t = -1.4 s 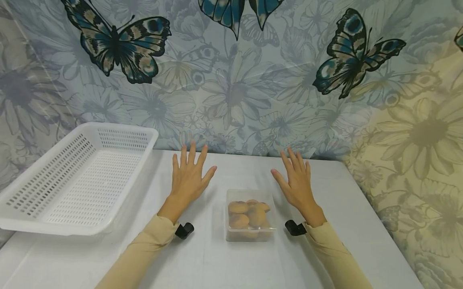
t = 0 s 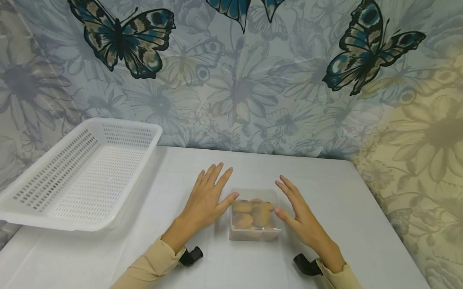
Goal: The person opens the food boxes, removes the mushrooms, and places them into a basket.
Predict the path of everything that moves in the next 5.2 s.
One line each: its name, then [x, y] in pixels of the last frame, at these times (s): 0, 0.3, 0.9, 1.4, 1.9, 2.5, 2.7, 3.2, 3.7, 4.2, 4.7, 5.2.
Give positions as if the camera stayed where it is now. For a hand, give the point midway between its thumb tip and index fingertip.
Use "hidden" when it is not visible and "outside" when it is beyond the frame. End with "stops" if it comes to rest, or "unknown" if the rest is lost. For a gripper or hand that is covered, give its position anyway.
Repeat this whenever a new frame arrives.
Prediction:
left hand: [241, 182] [257, 202] [268, 228] [270, 229] [271, 224] [266, 226] [265, 226] [267, 229] [266, 224] stops
right hand: [282, 195] [274, 205] [270, 215] stops

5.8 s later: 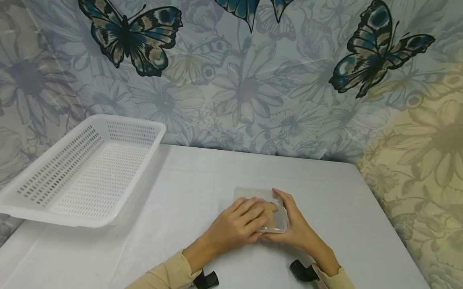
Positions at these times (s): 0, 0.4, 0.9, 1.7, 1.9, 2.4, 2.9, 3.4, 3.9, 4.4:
clear plastic hinged box lid: [260, 209] [260, 207] [261, 208] [263, 202] [263, 199] [263, 195] [262, 183] [260, 173] stops
left hand: [273, 224] [274, 219] [274, 222] [262, 213] [258, 209] [247, 202] [248, 189] [249, 186] [259, 202] [267, 214]

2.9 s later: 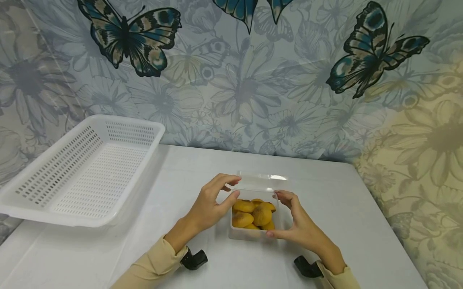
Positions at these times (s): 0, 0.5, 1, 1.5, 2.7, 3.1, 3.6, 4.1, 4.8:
clear plastic hinged box lid: [260, 182] [259, 173] stops
left hand: [246, 188] [248, 186] [258, 202] [265, 214] [274, 216] [273, 216] [275, 218] [275, 217] [267, 207]

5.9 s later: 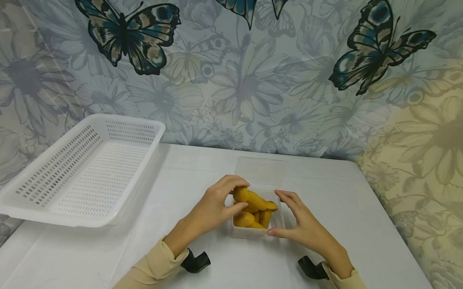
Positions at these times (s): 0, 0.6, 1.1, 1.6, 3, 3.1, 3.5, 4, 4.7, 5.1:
yellow mushroom: [250, 198] [236, 188] [219, 187] [191, 181] [110, 178] [109, 179] [107, 188] [105, 195] [104, 209] [104, 209]
left hand: [254, 196] [238, 189] [222, 188] [192, 184] [112, 182] [110, 183] [113, 193] [113, 199] [117, 191] [120, 187]

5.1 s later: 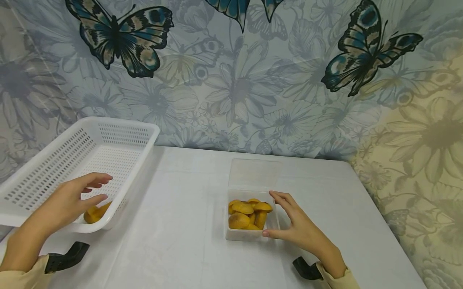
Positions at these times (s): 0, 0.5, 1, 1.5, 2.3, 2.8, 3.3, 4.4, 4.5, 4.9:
left hand: [113, 190] [128, 189] [159, 193] [189, 200] [227, 210] [245, 215] [252, 219] [256, 222] stops

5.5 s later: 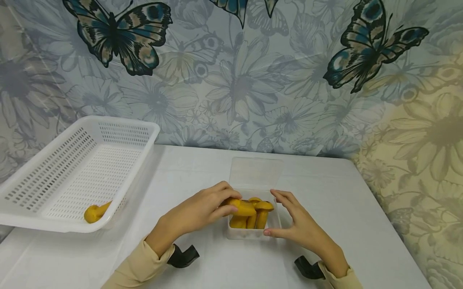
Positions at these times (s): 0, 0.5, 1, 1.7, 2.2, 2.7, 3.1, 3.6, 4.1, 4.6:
yellow mushroom: [239, 208] [236, 209] [234, 210] [196, 195] [162, 187] [140, 180] [121, 177] [107, 175] [102, 184] [104, 194]
left hand: [246, 206] [243, 208] [240, 208] [201, 195] [165, 187] [143, 180] [124, 177] [108, 174] [109, 184] [112, 193]

